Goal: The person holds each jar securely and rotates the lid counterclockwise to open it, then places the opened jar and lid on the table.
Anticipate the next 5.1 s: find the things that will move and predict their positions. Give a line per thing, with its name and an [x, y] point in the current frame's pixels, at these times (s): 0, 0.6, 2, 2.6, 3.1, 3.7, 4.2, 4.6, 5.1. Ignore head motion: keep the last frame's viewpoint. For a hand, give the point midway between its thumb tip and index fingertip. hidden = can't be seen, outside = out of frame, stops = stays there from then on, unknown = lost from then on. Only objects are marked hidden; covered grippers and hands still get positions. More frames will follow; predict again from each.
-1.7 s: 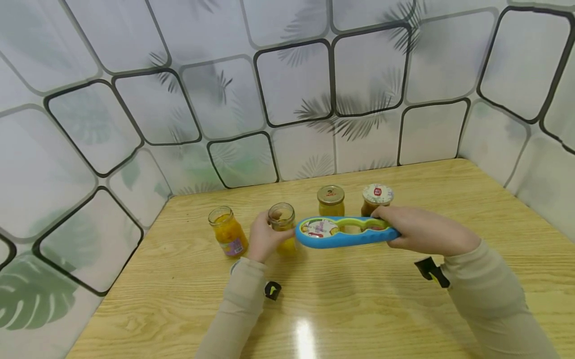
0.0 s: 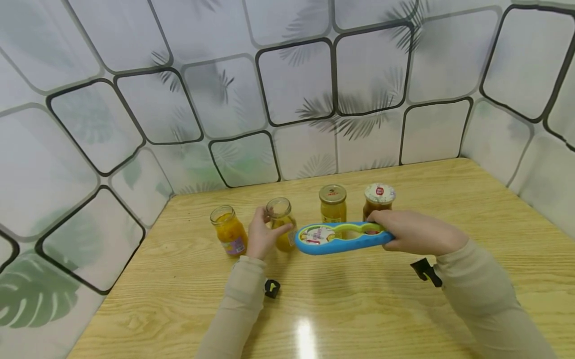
blue and green jar opener: [344, 237] [333, 237] [316, 262] [314, 265] [315, 266] [314, 268] [314, 269] [315, 265] [329, 246]
white printed jar lid: [317, 235] hidden [286, 255] [285, 259] [285, 259] [299, 259] stops
left hand: [283, 217] [282, 217] [274, 218] [277, 230] [281, 230] [282, 231] [283, 231] [282, 230] [280, 227]
right hand: [376, 237] [365, 245] [330, 266] [328, 271] [328, 272] [328, 272] [328, 272] [332, 269] [352, 250]

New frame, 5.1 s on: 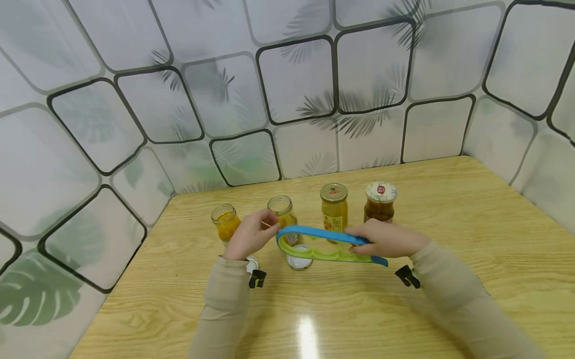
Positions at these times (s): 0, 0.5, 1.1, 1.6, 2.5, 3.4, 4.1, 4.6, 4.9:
blue and green jar opener: [330, 245] [347, 210] [366, 190] [373, 176] [375, 175] [373, 178] stops
left hand: [281, 226] [283, 228] [285, 229] [287, 230] [294, 229] [314, 224] [332, 205] [337, 205] [336, 202]
right hand: [353, 249] [370, 224] [386, 205] [396, 195] [400, 187] [400, 189] [399, 191] stops

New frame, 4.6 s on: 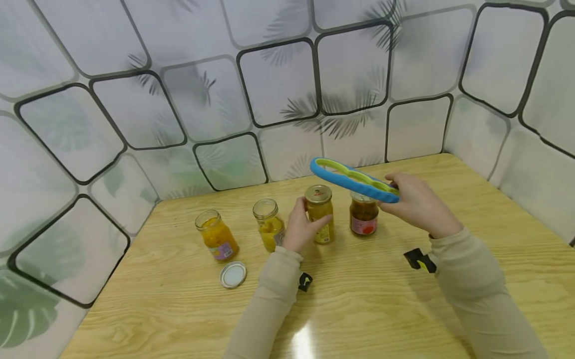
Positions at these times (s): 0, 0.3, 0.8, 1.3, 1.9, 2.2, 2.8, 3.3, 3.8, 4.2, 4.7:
blue and green jar opener: [355, 181] [353, 182] [353, 183] [354, 183] [354, 184] [352, 185] [351, 176] [348, 175] [347, 178] [344, 183] [341, 187]
tall glass jar with yellow label: [320, 215] [320, 216] [320, 215] [320, 217] [318, 228] [315, 238] [309, 249] [309, 249] [309, 249] [308, 249] [305, 242]
gold metal jar lid: [318, 193] [318, 194] [318, 193] [317, 195] [315, 207] [311, 215] [305, 227] [305, 227] [305, 227] [304, 228] [300, 219]
left hand: [322, 206] [321, 203] [322, 203] [321, 205] [320, 217] [317, 226] [311, 237] [313, 242] [317, 248] [317, 249] [314, 240]

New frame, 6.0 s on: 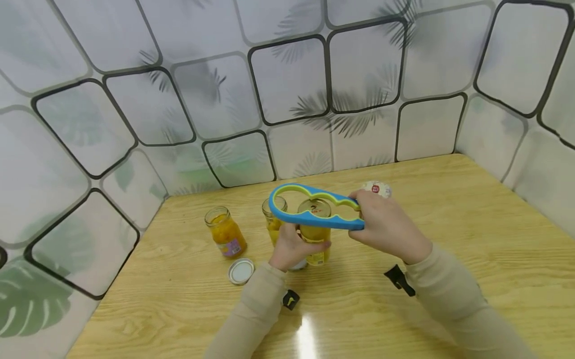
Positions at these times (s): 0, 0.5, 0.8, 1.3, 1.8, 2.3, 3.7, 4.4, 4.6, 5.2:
blue and green jar opener: [316, 207] [315, 210] [315, 212] [316, 214] [315, 215] [315, 218] [323, 239] [323, 248] stops
tall glass jar with yellow label: [315, 236] [319, 237] [320, 239] [321, 241] [321, 243] [322, 246] [332, 264] [334, 270] stops
gold metal jar lid: [314, 208] [318, 211] [319, 212] [321, 214] [319, 216] [320, 218] [327, 235] [328, 243] stops
left hand: [322, 224] [324, 225] [325, 226] [327, 229] [327, 230] [330, 234] [340, 250] [340, 256] [338, 258] [338, 261]
right hand: [351, 215] [349, 216] [349, 217] [351, 223] [352, 225] [355, 227] [358, 230] stops

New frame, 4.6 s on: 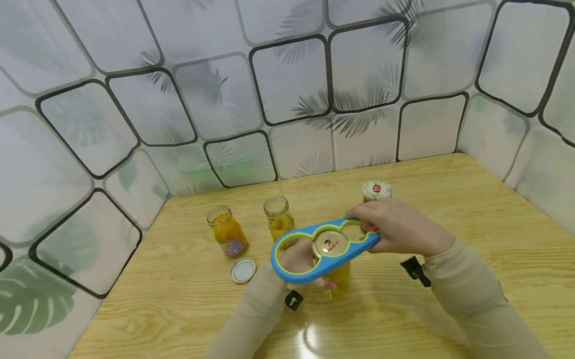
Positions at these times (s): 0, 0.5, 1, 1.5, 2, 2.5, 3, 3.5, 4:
blue and green jar opener: [325, 248] [325, 246] [324, 240] [324, 230] [325, 220] stops
tall glass jar with yellow label: [335, 270] [335, 269] [334, 267] [332, 263] [331, 260] stops
gold metal jar lid: [331, 243] [330, 241] [329, 237] [328, 227] hidden hidden hidden hidden hidden

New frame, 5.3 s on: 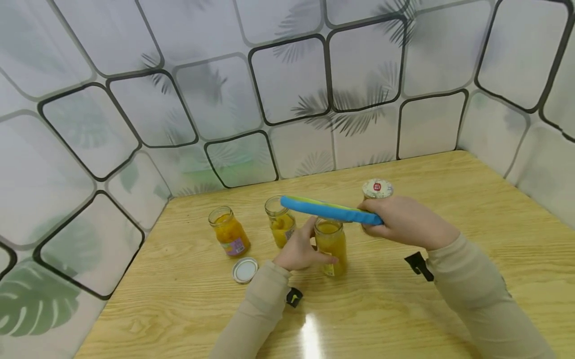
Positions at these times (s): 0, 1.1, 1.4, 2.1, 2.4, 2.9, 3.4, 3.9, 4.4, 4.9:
blue and green jar opener: [331, 210] [343, 195] [344, 192] [342, 189] [343, 197] [336, 223] [335, 240] [336, 245] [342, 249] [342, 251]
tall glass jar with yellow label: [332, 247] [334, 218] [335, 216] [332, 210] stops
gold metal jar lid: hidden hidden hidden [339, 194] [342, 202] [336, 223] [332, 237] [333, 242] [337, 247] [337, 249]
left hand: [334, 235] [332, 212] [333, 210] [329, 211] [323, 230] [316, 259] [313, 269] [315, 275] stops
right hand: [362, 223] [375, 211] [376, 209] [370, 215] [357, 222] [351, 244] [353, 255] [358, 257] stops

